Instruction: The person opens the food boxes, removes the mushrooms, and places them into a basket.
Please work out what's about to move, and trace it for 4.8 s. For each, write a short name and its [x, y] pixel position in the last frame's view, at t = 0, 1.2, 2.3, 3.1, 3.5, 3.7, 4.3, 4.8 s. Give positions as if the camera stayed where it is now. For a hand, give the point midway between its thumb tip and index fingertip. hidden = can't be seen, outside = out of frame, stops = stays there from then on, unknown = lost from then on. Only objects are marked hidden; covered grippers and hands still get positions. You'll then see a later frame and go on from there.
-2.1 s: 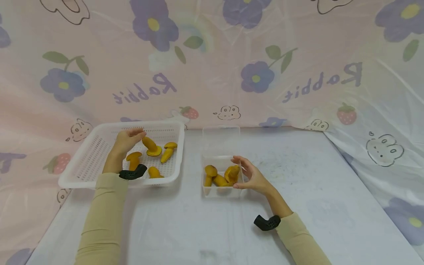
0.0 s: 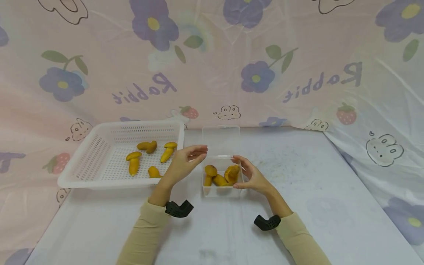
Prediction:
yellow-brown mushroom: [232, 174] [232, 174] [230, 173] [227, 174] [227, 172] [225, 167] [211, 158] [191, 153]
left hand: [208, 152] [236, 167] [237, 172] [226, 174] [225, 171] [222, 168] [206, 159] [184, 152]

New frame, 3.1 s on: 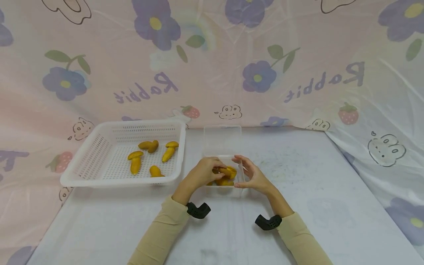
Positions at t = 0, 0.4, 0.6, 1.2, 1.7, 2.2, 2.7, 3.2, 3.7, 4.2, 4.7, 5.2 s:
yellow-brown mushroom: [229, 173] [228, 171] [226, 166] [213, 157] [193, 152] [169, 150] [147, 156] [129, 162] [118, 174] stops
left hand: [227, 173] [226, 171] [223, 167] [207, 159] [185, 151] [159, 150] [136, 156] [121, 163] [116, 161] [128, 158] [163, 162] [194, 167]

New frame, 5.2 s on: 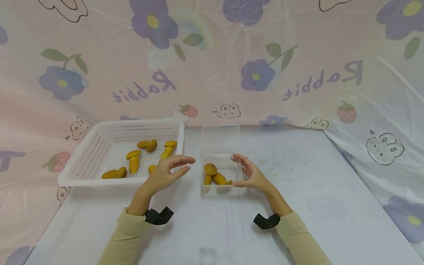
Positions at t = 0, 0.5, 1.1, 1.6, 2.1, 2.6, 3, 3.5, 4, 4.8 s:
yellow-brown mushroom: [210, 172] [210, 172] [216, 171] [218, 173] [219, 175] [221, 175] [219, 176] [216, 164] [199, 155] [167, 146]
left hand: [192, 166] [218, 170] [229, 170] [226, 172] [224, 170] [226, 174] [223, 171] [216, 156] [195, 146] [157, 141]

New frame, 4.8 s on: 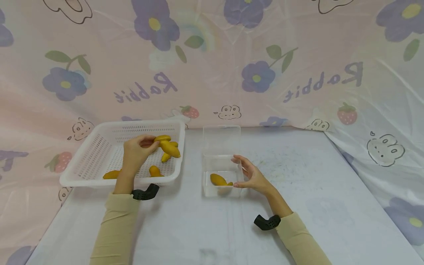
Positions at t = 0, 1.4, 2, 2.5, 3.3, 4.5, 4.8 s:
yellow-brown mushroom: [168, 146] [157, 162] stops
yellow-brown mushroom: [220, 180] [220, 180] [220, 180] [220, 180] [226, 179] [226, 169] [223, 161]
left hand: [158, 141] [175, 152] [210, 164] [224, 172] [231, 185] [232, 169] [228, 160]

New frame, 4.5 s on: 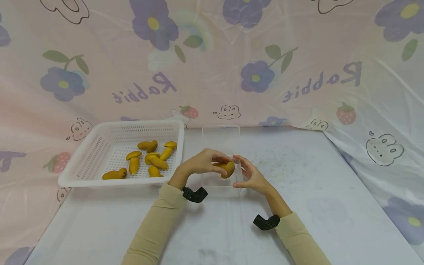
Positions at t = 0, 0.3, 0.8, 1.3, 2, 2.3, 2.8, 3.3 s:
yellow-brown mushroom: [225, 169] [222, 161] [204, 147] [181, 139] [147, 134] [135, 134] [119, 139] [117, 151]
left hand: [231, 169] [228, 160] [208, 145] [183, 135] [146, 127] [133, 126] [117, 129] [105, 138]

